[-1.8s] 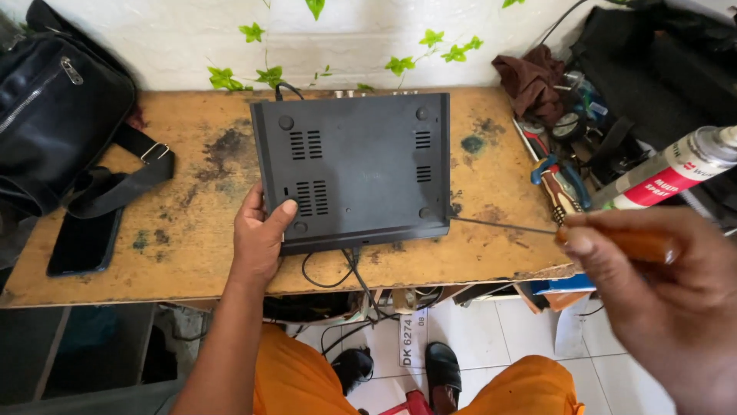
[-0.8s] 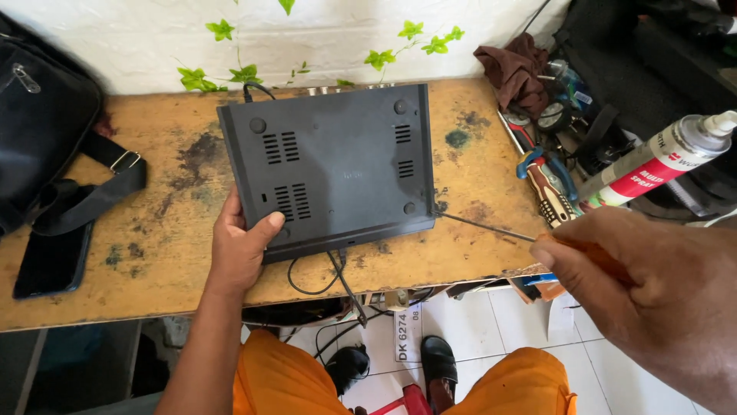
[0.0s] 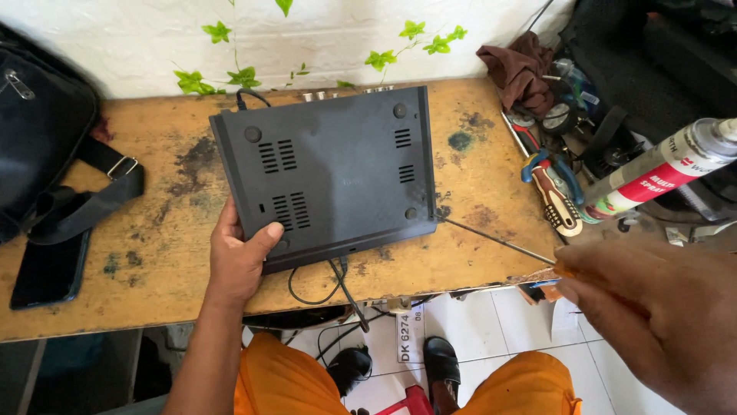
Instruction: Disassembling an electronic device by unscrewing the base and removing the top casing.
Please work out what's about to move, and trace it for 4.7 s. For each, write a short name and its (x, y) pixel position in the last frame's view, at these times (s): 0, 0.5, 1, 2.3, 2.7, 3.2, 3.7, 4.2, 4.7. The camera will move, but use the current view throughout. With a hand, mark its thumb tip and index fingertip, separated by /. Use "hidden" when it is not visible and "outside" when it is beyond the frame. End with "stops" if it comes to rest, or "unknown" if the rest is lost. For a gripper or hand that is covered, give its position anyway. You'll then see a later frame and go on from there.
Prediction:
long screwdriver with orange handle: (549, 261) (550, 255) (552, 255) (535, 241) (542, 241) (537, 239) (532, 237) (533, 244) (534, 253)
right hand: (568, 285)/(559, 256) (565, 268)/(551, 265) (570, 256)/(559, 265) (553, 256)/(542, 242) (557, 256)/(546, 223) (552, 252)/(553, 247) (561, 235)/(570, 238) (539, 261)/(603, 290) (550, 245)/(587, 250)

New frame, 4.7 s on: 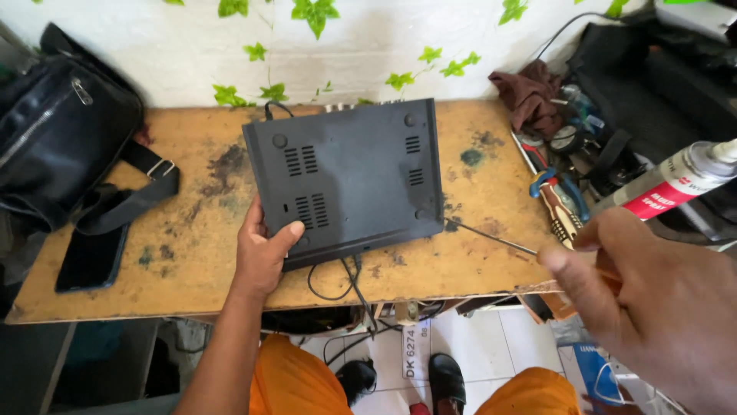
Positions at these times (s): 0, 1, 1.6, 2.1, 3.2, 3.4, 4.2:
long screwdriver with orange handle: (540, 255) (545, 249) (541, 237) (546, 234) stops
right hand: (554, 247)/(590, 255) (561, 259)/(572, 267) (545, 250)/(578, 226) (568, 246)/(591, 181) (556, 239)/(623, 172) (563, 248)/(622, 157) (540, 229)/(546, 212)

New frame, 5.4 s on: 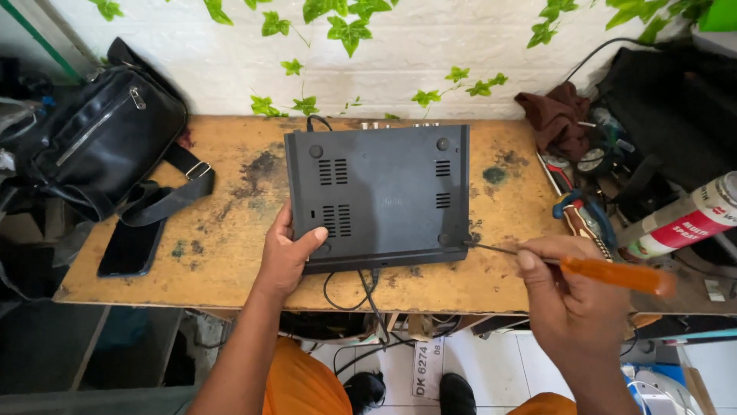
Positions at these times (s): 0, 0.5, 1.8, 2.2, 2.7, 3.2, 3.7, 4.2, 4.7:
long screwdriver with orange handle: (564, 264) (584, 276) (346, 297) (293, 314) (266, 313) (297, 297) (235, 305) (217, 321) (218, 312)
left hand: (322, 227)/(308, 188) (322, 226)/(309, 189) (298, 223)/(295, 193) stops
right hand: (523, 254)/(520, 248) (565, 269)/(568, 254) (334, 298)/(342, 281) (282, 316)/(286, 311) (263, 329)/(261, 307) (300, 315)/(300, 258) (226, 320)/(239, 309) (208, 357)/(230, 300) (216, 334)/(225, 317)

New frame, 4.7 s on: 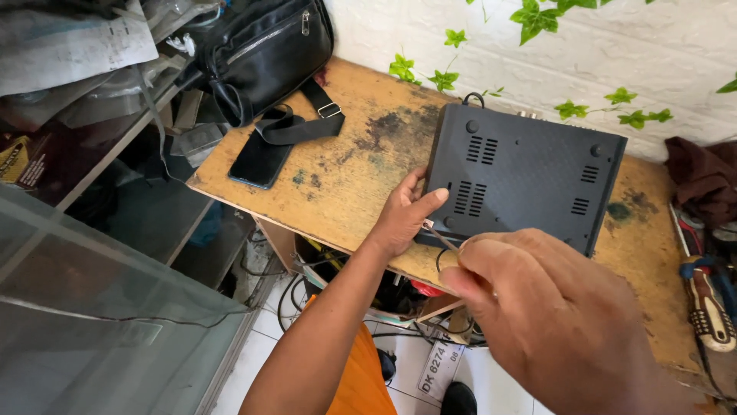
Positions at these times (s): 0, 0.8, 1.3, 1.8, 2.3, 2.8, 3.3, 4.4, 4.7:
long screwdriver with orange handle: (461, 254) (450, 246) (438, 234) (451, 240) (449, 241) (464, 246) hidden hidden (481, 248)
right hand: (451, 273)/(468, 261) (458, 301)/(452, 277) (463, 274)/(480, 297) (467, 257)/(516, 285) (445, 292)/(472, 272) (465, 270)/(463, 192) (452, 271)/(455, 228) (465, 255)/(462, 207) (489, 262)/(474, 194)

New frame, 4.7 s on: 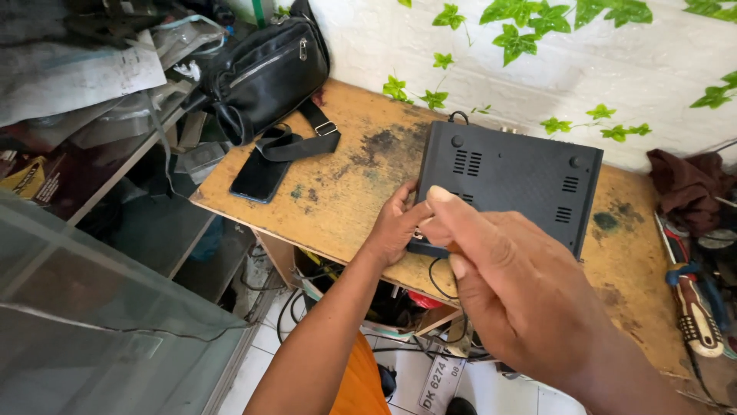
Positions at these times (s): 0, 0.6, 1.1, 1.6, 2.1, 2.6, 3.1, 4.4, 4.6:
long screwdriver with orange handle: (454, 247) (450, 243) (453, 240) (445, 241) (435, 237) (455, 235) (459, 238) (457, 234) (440, 237)
right hand: (462, 260)/(444, 198) (461, 260)/(437, 187) (458, 255)/(451, 176) (456, 248)/(460, 179) (444, 241)/(441, 181) (439, 240)/(449, 168) (442, 252)/(442, 183) (433, 268)/(484, 224) (462, 243)/(510, 263)

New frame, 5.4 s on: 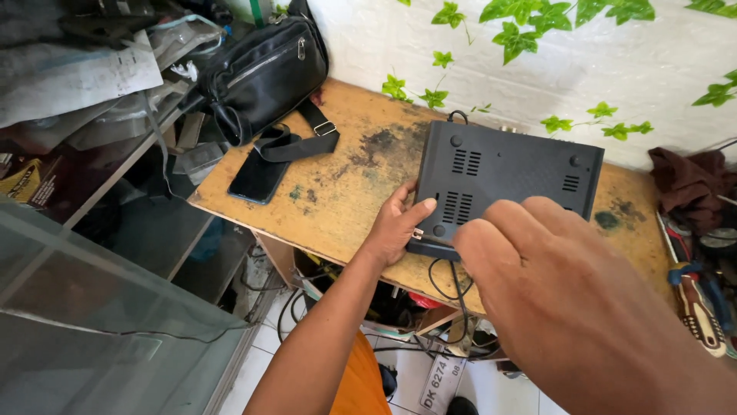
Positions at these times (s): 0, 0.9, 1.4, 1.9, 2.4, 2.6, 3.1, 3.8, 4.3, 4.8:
long screwdriver with orange handle: (444, 244) (453, 253) (449, 252) (534, 262) outside outside outside outside outside outside
right hand: (488, 268)/(497, 288) (484, 295)/(487, 312) (459, 275)/(451, 250) (548, 281)/(561, 243) outside outside outside outside outside outside

